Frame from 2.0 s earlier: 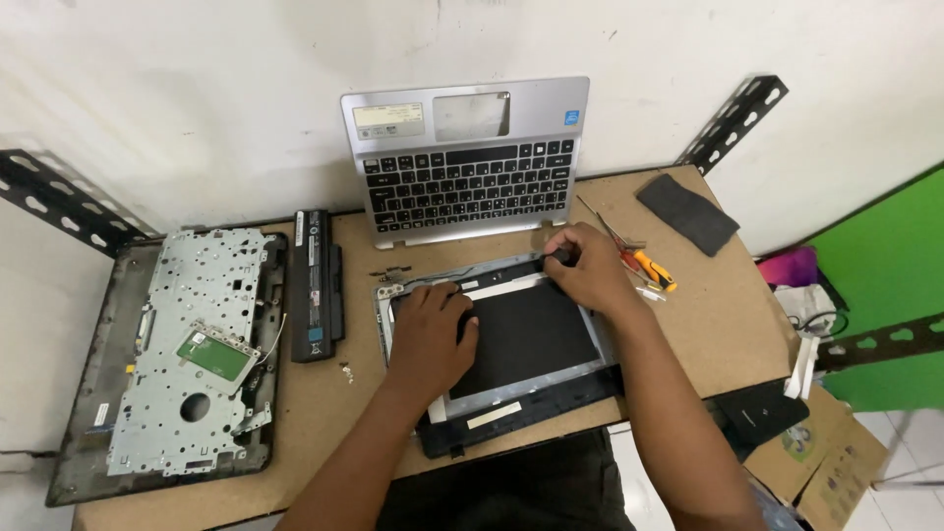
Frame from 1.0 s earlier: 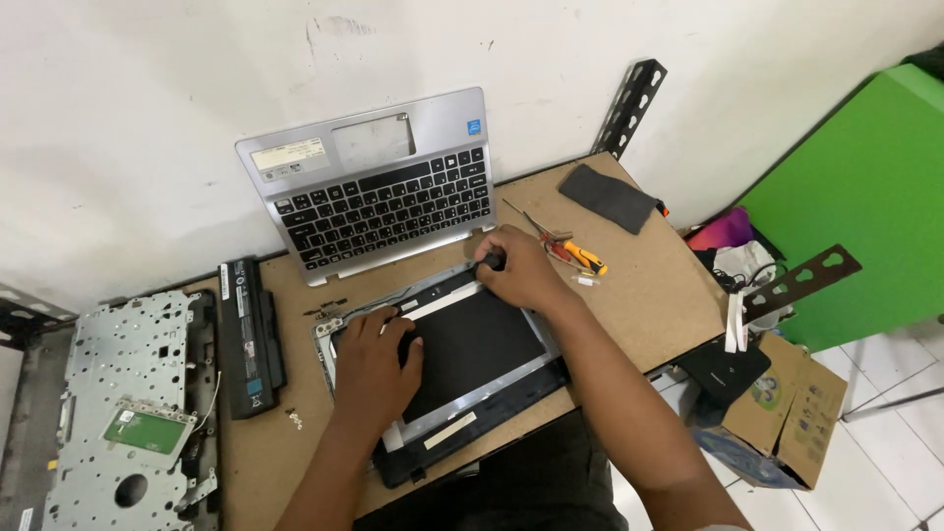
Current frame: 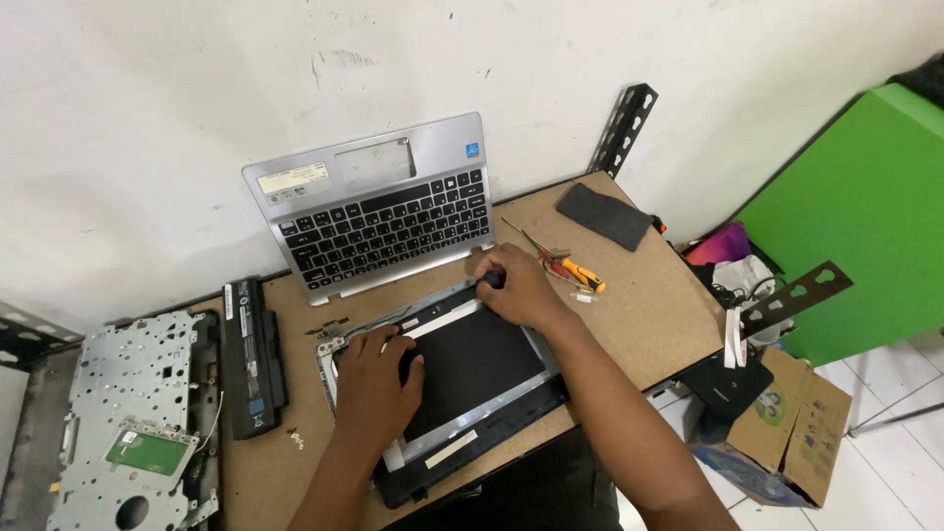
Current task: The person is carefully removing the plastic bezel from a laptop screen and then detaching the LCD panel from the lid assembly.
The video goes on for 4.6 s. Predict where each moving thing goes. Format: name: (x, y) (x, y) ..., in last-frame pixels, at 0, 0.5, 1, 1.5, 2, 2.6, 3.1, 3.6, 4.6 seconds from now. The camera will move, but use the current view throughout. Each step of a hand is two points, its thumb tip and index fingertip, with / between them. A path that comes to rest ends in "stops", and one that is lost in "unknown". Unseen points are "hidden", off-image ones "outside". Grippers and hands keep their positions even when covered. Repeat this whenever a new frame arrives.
small black wiping pad: (493, 277) (493, 276) (492, 277) (493, 276) (492, 275) (488, 274) (458, 289) (432, 306) (441, 312)
right hand: (483, 285)/(477, 280) (482, 284)/(477, 279) (482, 285)/(477, 279) (481, 284)/(477, 279) (482, 285)/(477, 277) (477, 281)/(474, 269) (450, 298)/(443, 279) (424, 316)/(418, 301) (435, 323)/(431, 309)

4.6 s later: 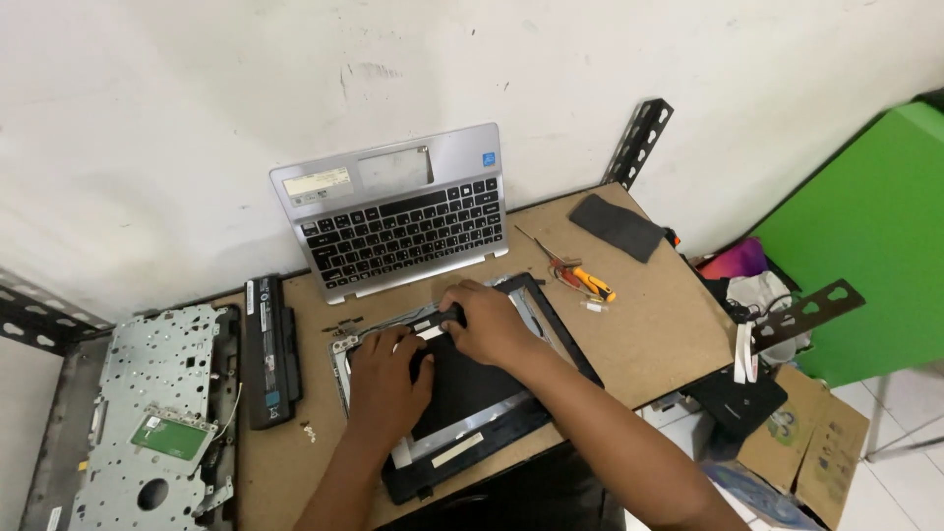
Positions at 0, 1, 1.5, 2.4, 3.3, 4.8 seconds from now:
black plastic screen bezel: (472, 383) (472, 385) (471, 383) (461, 369) (420, 381) (417, 389)
small black wiping pad: (453, 316) (453, 313) (460, 300) (563, 309) (538, 331) (519, 394)
left hand: (428, 356)/(423, 342) (429, 354)/(424, 345) (430, 359)/(425, 342) (492, 459)/(480, 428) (434, 455)/(432, 416) (450, 469)/(458, 435)
right hand: (446, 326)/(444, 312) (445, 323)/(443, 309) (444, 306)/(443, 281) (554, 309)/(558, 295) (531, 336)/(536, 317) (504, 388)/(502, 395)

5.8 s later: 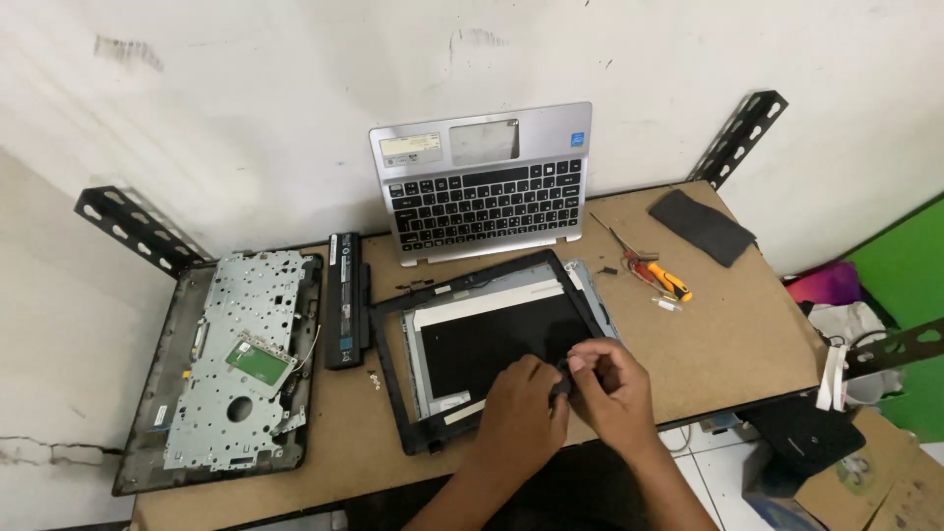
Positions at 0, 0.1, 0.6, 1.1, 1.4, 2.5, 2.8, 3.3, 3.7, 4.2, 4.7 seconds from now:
small black wiping pad: (568, 376) (574, 378) (584, 376) (581, 380) (559, 386) (617, 363) (622, 360) (621, 360) (613, 359) (621, 355) (625, 362)
left hand: (560, 399)/(555, 394) (560, 400)/(558, 395) (497, 420)/(501, 399) (487, 397)/(489, 377) (538, 390)/(540, 376) (590, 425)/(581, 383) (606, 425)/(580, 378) (606, 426)/(580, 378) (606, 424)/(582, 379) (606, 424)/(581, 377) (597, 420)/(582, 382)
right hand: (573, 362)/(572, 353) (569, 363)/(566, 355) (562, 367)/(557, 367) (560, 371)/(556, 371) (552, 391)/(550, 359) (610, 367)/(607, 356) (618, 362)/(612, 353) (616, 361)/(606, 351) (604, 362)/(595, 348) (615, 358)/(605, 346) (613, 361)/(606, 351)

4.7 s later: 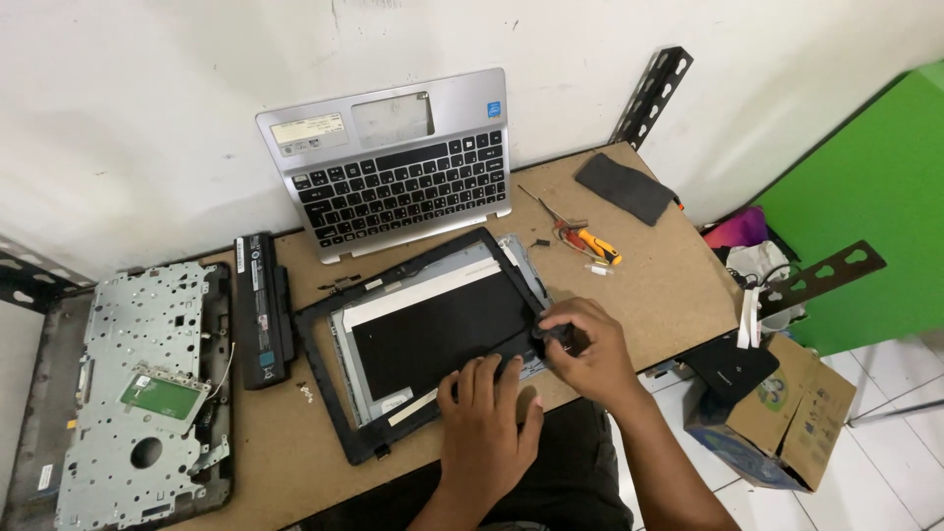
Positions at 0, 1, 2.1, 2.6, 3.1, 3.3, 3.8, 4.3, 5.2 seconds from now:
black plastic screen bezel: (423, 342) (429, 340) (421, 336) (420, 334) (422, 328) (425, 329) (429, 330) (423, 337) (377, 225)
small black wiping pad: (559, 336) (564, 331) (502, 317) (501, 368) (406, 383) (424, 388) (427, 379) (471, 368) (540, 231)
left hand: (537, 398)/(519, 362) (516, 401)/(524, 379) (509, 386)/(511, 362) (404, 441)/(385, 408) (404, 435)/(380, 404) (405, 435)/(372, 408) (404, 434)/(377, 412) (399, 439)/(375, 421) (316, 319)/(280, 269)
right hand: (548, 336)/(540, 328) (551, 330)/(547, 322) (493, 324)/(483, 313) (495, 379)/(484, 365) (399, 395)/(385, 389) (416, 396)/(403, 399) (417, 389)/(404, 386) (472, 368)/(444, 371) (483, 246)/(499, 224)

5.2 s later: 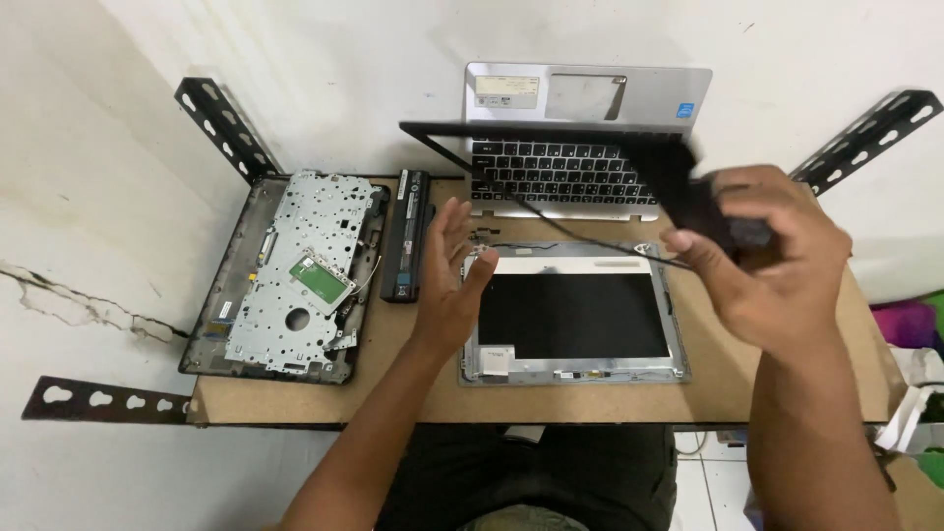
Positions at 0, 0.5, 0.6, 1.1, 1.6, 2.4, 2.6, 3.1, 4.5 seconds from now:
black plastic screen bezel: (575, 184) (577, 224) (568, 239) (547, 292) (547, 311) (542, 319) (544, 318) (543, 320) (600, 291)
small black wiping pad: (745, 233) (707, 268) (701, 274) (680, 294) (633, 313) (622, 363) (617, 347) (617, 309) (577, 319)
left hand: (487, 252)/(457, 202) (470, 241)/(498, 244) (467, 245)/(495, 249) (481, 265)/(500, 265) (484, 278)/(496, 252) (489, 281)/(491, 252) (487, 282)/(489, 249) (485, 281)/(487, 247) (498, 222)/(517, 221)
right hand: (673, 232)/(702, 215) (656, 231)/(657, 224) (646, 260)/(644, 248) (670, 294)/(671, 267) (620, 314)/(621, 298) (602, 371)/(597, 362) (602, 353)/(602, 344) (611, 318)/(611, 306) (576, 320)/(574, 326)

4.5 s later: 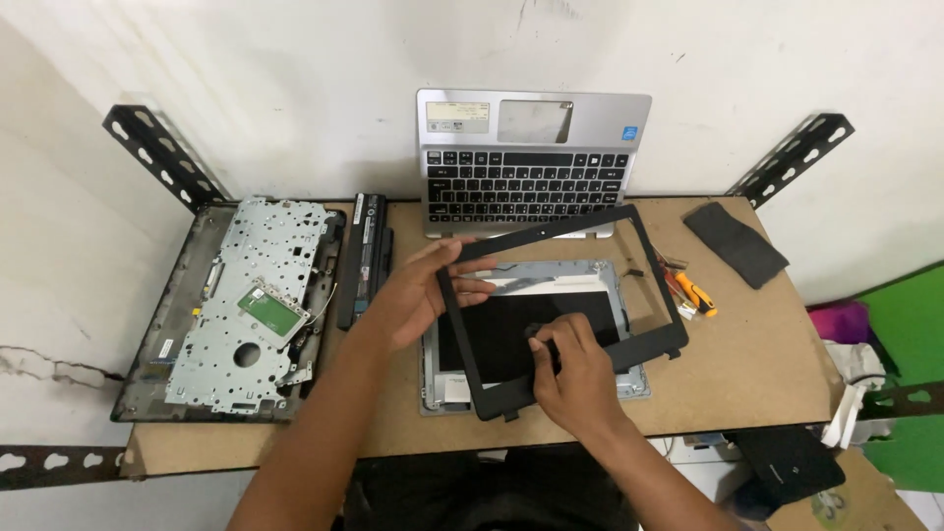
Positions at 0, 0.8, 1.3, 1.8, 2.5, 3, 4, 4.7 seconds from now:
small black wiping pad: (540, 336) (575, 370) (515, 391) (539, 381) (483, 376) (472, 324) (457, 249) (492, 234)
left hand: (457, 242)/(477, 240) (448, 252)/(463, 271) (450, 253)/(465, 276) (451, 250)/(466, 273) (454, 253)/(468, 263) (459, 254)/(471, 261) (434, 226)/(481, 258) (457, 249)/(470, 244)
right hand: (538, 337)/(537, 343) (574, 374)/(568, 376) (504, 393)/(502, 388) (528, 384)/(523, 381) (470, 372)/(465, 369) (463, 329)/(456, 322) (451, 249)/(446, 229) (484, 236)/(480, 224)

